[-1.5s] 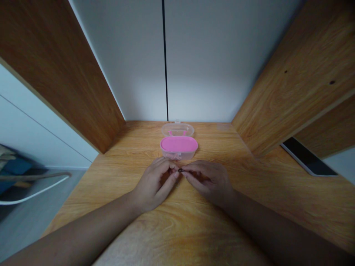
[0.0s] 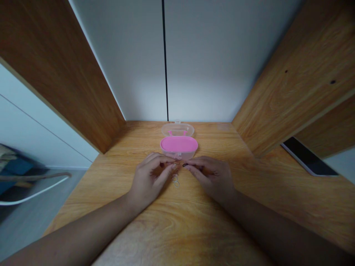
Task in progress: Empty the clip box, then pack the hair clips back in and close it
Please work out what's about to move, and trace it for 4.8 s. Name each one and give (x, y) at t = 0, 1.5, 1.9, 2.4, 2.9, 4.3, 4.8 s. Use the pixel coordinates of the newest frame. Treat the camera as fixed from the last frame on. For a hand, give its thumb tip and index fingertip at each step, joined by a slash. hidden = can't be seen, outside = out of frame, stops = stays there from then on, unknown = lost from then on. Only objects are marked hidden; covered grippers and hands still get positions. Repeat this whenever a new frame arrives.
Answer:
small black hair ties: (184, 165) hidden hidden (183, 164) (196, 154) (181, 167) (181, 168)
left hand: (173, 165)/(175, 164) (170, 164)/(171, 163) (170, 163)/(170, 164) (172, 162)/(172, 161) (166, 157)/(166, 155) (176, 168)/(181, 165) (179, 172)/(179, 168)
right hand: (188, 166)/(185, 164) (177, 184)/(172, 178) (177, 181)/(174, 182) (186, 166)/(182, 161) (195, 157)/(196, 151) (183, 169)/(179, 165) (184, 170)/(183, 168)

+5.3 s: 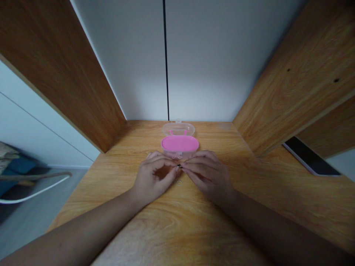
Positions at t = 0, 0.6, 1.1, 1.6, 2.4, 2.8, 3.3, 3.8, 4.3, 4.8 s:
small black hair ties: (180, 166) (179, 169) (193, 150) (196, 145) (184, 159) (168, 149) stops
left hand: (178, 169)/(179, 170) (178, 171)/(177, 176) (174, 165)/(177, 174) (171, 161)/(174, 171) (172, 163)/(178, 155) (172, 162)/(175, 161) (165, 152)/(169, 149) (167, 154)/(171, 148) (169, 162)/(172, 155) (174, 179)/(172, 176)
right hand: (185, 169)/(181, 168) (186, 172)/(182, 173) (196, 154)/(194, 152) (197, 147)/(197, 145) (187, 161)/(184, 157) (183, 165)/(181, 159) (189, 159)/(182, 149) (190, 160)/(182, 149) (187, 168)/(180, 163) (180, 180)/(178, 176)

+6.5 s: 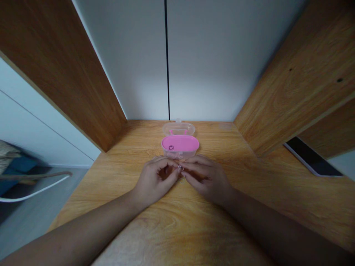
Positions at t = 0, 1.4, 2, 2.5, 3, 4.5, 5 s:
small pale pink hair ties: (180, 168) (183, 164) (181, 165) (183, 166) (185, 165) (183, 163) (197, 156)
left hand: (179, 170)/(180, 172) (179, 168)/(180, 170) (181, 171)/(180, 166) (181, 173)/(182, 167) (180, 171)/(181, 166) (179, 169)/(180, 165) (174, 161)/(171, 161)
right hand: (184, 171)/(176, 166) (186, 167)/(179, 162) (185, 168)/(180, 165) (186, 168)/(178, 163) (185, 169)/(180, 162) (186, 166)/(182, 162) (194, 160)/(197, 153)

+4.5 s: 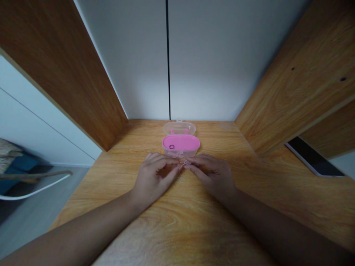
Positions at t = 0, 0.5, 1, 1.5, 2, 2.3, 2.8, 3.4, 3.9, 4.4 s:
small pale pink hair ties: (184, 163) (198, 155) (186, 163) (185, 166) (184, 166) (185, 167) (184, 165) (185, 165) (197, 145) (194, 145)
left hand: (180, 168)/(181, 164) (175, 161)/(171, 160) (180, 167)/(180, 163) (183, 168)/(186, 164) (183, 168)/(182, 160) (183, 167)/(180, 162) (183, 166)/(179, 161) (184, 167)/(182, 161) (182, 164)/(180, 160) (179, 161)/(176, 158)
right hand: (187, 166)/(183, 161) (195, 159)/(198, 153) (189, 166)/(187, 161) (186, 169)/(181, 162) (186, 168)/(180, 163) (185, 169)/(180, 165) (186, 168)/(182, 165) (188, 166)/(184, 165) (198, 148)/(197, 145) (195, 146)/(194, 143)

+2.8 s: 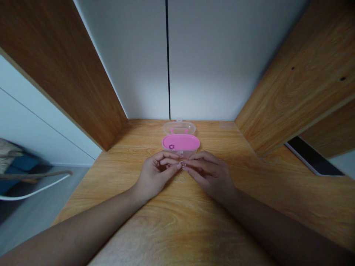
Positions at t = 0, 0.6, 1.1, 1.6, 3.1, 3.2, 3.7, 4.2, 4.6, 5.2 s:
small pale pink hair ties: (184, 165) (184, 164) (197, 144) (194, 144) (192, 146) stops
small cream hair ties: hidden hidden hidden hidden (179, 173) (180, 169) (182, 165) (180, 166) (182, 166) (182, 164)
left hand: (183, 166)/(179, 161) (183, 167)/(181, 160) (181, 164)/(180, 159) (179, 161)/(176, 157) (174, 171)/(176, 172) (176, 170)/(177, 172) (181, 168)/(182, 168) stops
right hand: (186, 167)/(181, 164) (187, 166)/(184, 164) (197, 147)/(197, 144) (195, 145)/(194, 143) (185, 174)/(184, 175) (184, 171)/(184, 173) (186, 167)/(183, 166) (185, 169)/(179, 168) (187, 168)/(181, 167) (187, 168)/(184, 165)

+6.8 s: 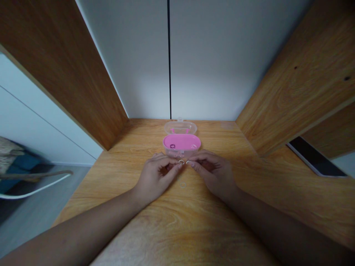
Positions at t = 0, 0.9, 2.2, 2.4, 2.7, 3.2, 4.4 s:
clear plastic box with pink tray: (182, 143) (182, 143) (182, 143) (182, 143) (182, 143) (182, 143) (189, 151)
small black hair ties: (172, 146) (172, 146) (172, 146) (172, 146) (172, 146) (172, 146) (184, 157)
small cream hair ties: (184, 163) (183, 166) (182, 165) (182, 165) (184, 161) (196, 146) (199, 148)
left hand: (181, 166)/(183, 167) (184, 169)/(184, 171) (181, 167)/(181, 173) (181, 166)/(182, 172) (176, 164)/(180, 169) (173, 158)/(173, 142) (180, 163)/(179, 156)
right hand: (190, 163)/(189, 162) (188, 170)/(182, 167) (187, 169)/(182, 166) (186, 168)/(182, 166) (189, 163)/(186, 162) (200, 148)/(199, 146) (201, 147)/(200, 145)

